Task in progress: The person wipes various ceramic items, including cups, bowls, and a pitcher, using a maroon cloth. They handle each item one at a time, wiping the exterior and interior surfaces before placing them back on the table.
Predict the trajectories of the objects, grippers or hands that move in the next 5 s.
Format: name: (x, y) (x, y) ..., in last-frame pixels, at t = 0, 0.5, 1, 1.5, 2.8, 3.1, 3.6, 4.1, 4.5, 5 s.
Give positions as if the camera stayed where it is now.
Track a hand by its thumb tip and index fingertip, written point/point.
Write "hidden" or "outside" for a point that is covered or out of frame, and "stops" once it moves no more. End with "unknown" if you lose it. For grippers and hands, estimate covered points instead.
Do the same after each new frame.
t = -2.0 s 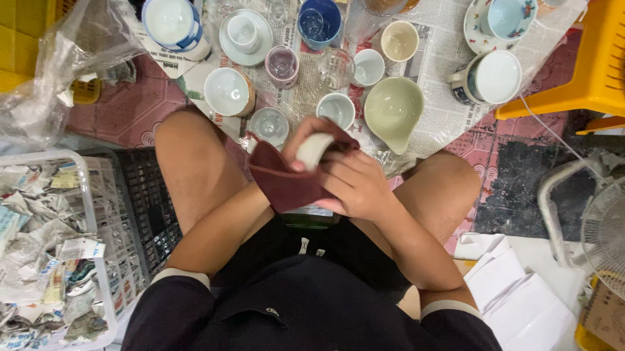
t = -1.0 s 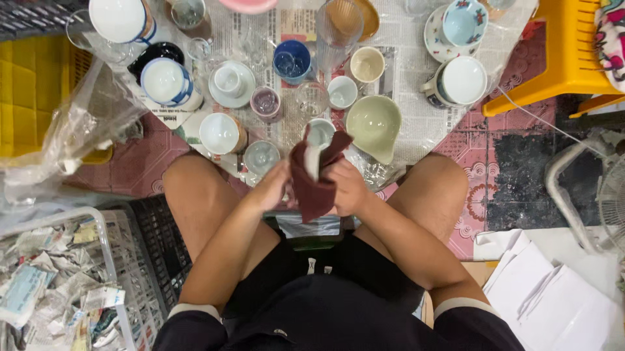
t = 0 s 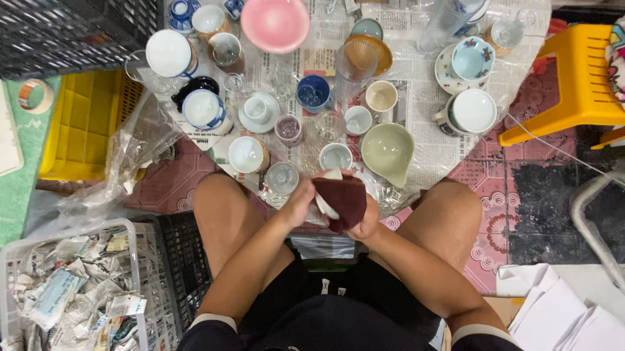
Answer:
maroon cloth: (345, 200) (343, 201) (345, 184) (344, 181) (331, 183) (338, 188) (345, 181) (354, 194) (369, 204) (418, 189)
small white bowl with turquoise center: (327, 195) (329, 182) (328, 191) (333, 193) hidden hidden (334, 191) (336, 192) (354, 204) (369, 208)
left hand: (316, 192)/(341, 171) (337, 214)/(338, 163) (320, 175)/(336, 182) (337, 207)/(330, 178) (315, 177)/(333, 175) (327, 197)/(332, 182) (333, 201)/(332, 166) (329, 206)/(341, 176) (351, 232)/(366, 187) (332, 195)/(365, 172)
right hand: (331, 215)/(329, 197) (341, 206)/(336, 201) (343, 199)/(339, 192) (349, 196)/(343, 191) (330, 208)/(335, 185) (338, 202)/(331, 187) (347, 197)/(340, 200) (342, 222)/(335, 206) (369, 227)/(350, 218) (426, 185)/(413, 170)

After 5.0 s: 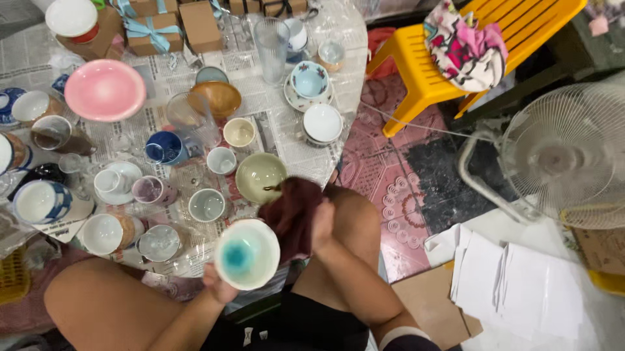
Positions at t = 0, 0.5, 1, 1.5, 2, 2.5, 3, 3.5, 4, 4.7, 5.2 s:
maroon cloth: (291, 214) (319, 216) (329, 201) (329, 191) (324, 180) (334, 193) (332, 196) (269, 223) (169, 275) (177, 287) (170, 295)
small white bowl with turquoise center: (246, 254) (258, 170) (299, 86) (305, 83) (292, 79) stops
pale green spouted bowl: (261, 177) (261, 177) (261, 177) (261, 177) (261, 177) (261, 177) (275, 193) (219, 253) (158, 305) (130, 341) (168, 284)
left hand: (199, 260)/(238, 219) (250, 185)/(254, 144) (299, 88)/(287, 77) (317, 100)/(298, 66) (308, 99)/(286, 65) (291, 215)/(282, 190) (277, 212)/(279, 202) (167, 244)/(197, 230) (116, 271)/(145, 276) (83, 319)/(120, 312) (141, 301)/(154, 264)
right hand: (292, 210)/(283, 198) (301, 216)/(294, 193) (304, 223)/(301, 187) (300, 226)/(306, 174) (289, 225)/(307, 162) (310, 220)/(327, 157) (337, 205)/(326, 143) (290, 229)/(258, 169) (174, 335)/(166, 294) (192, 325)/(173, 318) (176, 314)/(153, 309)

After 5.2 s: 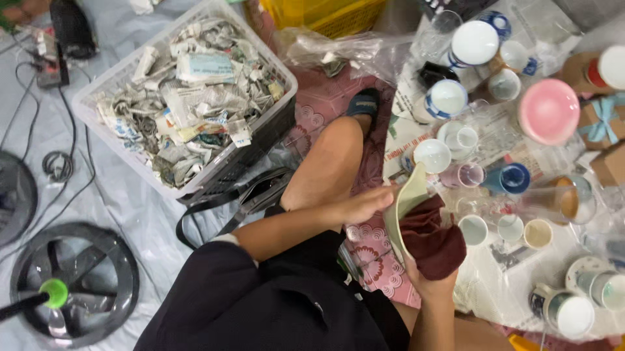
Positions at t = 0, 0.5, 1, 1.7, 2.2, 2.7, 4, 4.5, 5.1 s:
maroon cloth: (432, 239) (439, 254) (484, 270) (405, 227) (531, 283) outside (426, 222) (445, 281) (528, 345)
pale green spouted bowl: (404, 210) (399, 199) (405, 219) (420, 204) (406, 208) (399, 210) (373, 232) (380, 228) (396, 231)
left hand: (394, 194)/(414, 189) (379, 189)/(403, 190) (383, 207)/(405, 211) (392, 220)/(445, 223) (380, 194)/(405, 199) (375, 192)/(401, 196) (379, 211)/(386, 220) (368, 214)/(388, 216) (380, 214)/(396, 213)
right hand: (402, 238)/(417, 226) (430, 274)/(456, 264) (421, 268)/(455, 247) (436, 249)/(452, 236) (546, 325)/(567, 321) outside (412, 263)/(430, 255) (510, 342)/(506, 329) outside

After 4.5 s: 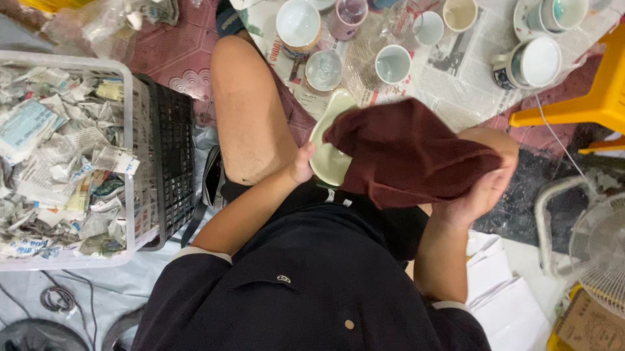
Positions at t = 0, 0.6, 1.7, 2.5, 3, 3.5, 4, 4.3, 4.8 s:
maroon cloth: (405, 154) (508, 153) (337, 132) (340, 136) (366, 154) (377, 145) (381, 136) (388, 140) (351, 131)
pale green spouted bowl: (334, 144) (348, 136) (321, 99) (341, 86) (379, 130) (391, 129) (391, 106) (361, 126) (366, 162)
left hand: (313, 143)/(335, 127) (321, 135)/(338, 119) (313, 132)/(337, 116) (338, 142)/(356, 116) (381, 168)/(402, 124) (341, 141)/(350, 123) (349, 113)/(333, 107) (373, 146)/(364, 126) (374, 141)/(382, 113)
right hand: (490, 164)/(481, 153) (621, 163)/outside (333, 180)/(334, 154) (385, 169)/(400, 124) (389, 154)/(386, 139) (407, 147)/(415, 133) (401, 146)/(418, 125) (396, 149)/(413, 132) (374, 157)/(390, 131)

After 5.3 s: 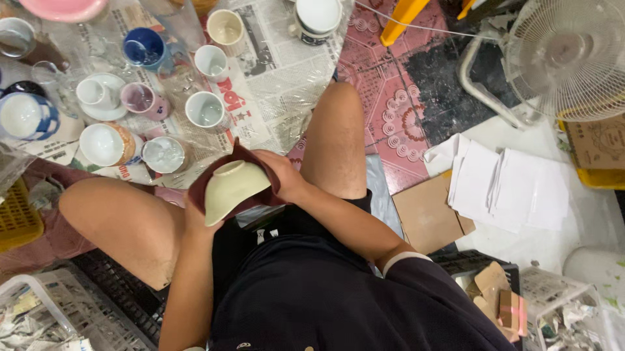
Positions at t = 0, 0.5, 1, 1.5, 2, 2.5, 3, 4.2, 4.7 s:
maroon cloth: (234, 171) (213, 184) (221, 177) (246, 198) (241, 181) (223, 185) (242, 189) (226, 176) (247, 180)
pale green spouted bowl: (235, 189) (244, 188) (251, 192) (234, 187) (243, 161) (257, 181) (246, 169) (250, 179) (233, 161)
left hand: (235, 189)/(223, 163) (239, 184)/(222, 164) (222, 200)/(225, 167) (251, 190)/(245, 174) (236, 173)/(221, 159) (255, 187)/(233, 165) (250, 187)/(237, 163) (255, 189)/(238, 159) (231, 170)/(218, 154)
right hand: (253, 187)/(247, 159) (258, 168)/(272, 164) (255, 177)/(250, 158) (247, 183)/(244, 176) (267, 167)/(262, 158) (270, 164)/(264, 153) (265, 170)/(250, 144) (267, 162)/(272, 140) (256, 165)/(252, 150)

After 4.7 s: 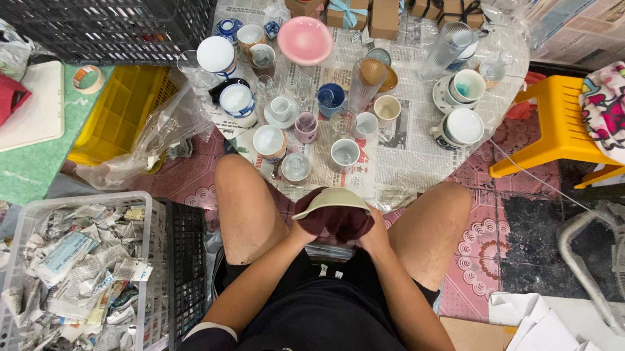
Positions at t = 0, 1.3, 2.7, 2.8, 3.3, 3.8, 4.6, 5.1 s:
maroon cloth: (335, 220) (328, 212) (327, 213) (313, 206) (317, 210) (330, 224) (326, 241) (321, 226)
pale green spouted bowl: (334, 201) (317, 194) (332, 201) (333, 205) (340, 198) (333, 209) (344, 225) (336, 203)
left hand: (330, 206)/(327, 191) (327, 209)/(323, 190) (338, 214)/(330, 190) (336, 215)/(331, 187) (321, 200)/(327, 186) (337, 225)/(332, 207) (341, 231)/(360, 205) (314, 184)/(338, 179)
right hand: (348, 213)/(350, 201) (352, 208)/(347, 194) (352, 205)/(355, 188) (352, 203)/(353, 187) (353, 208)/(352, 202) (351, 205)/(352, 192) (353, 222)/(348, 212) (340, 235)/(335, 230)

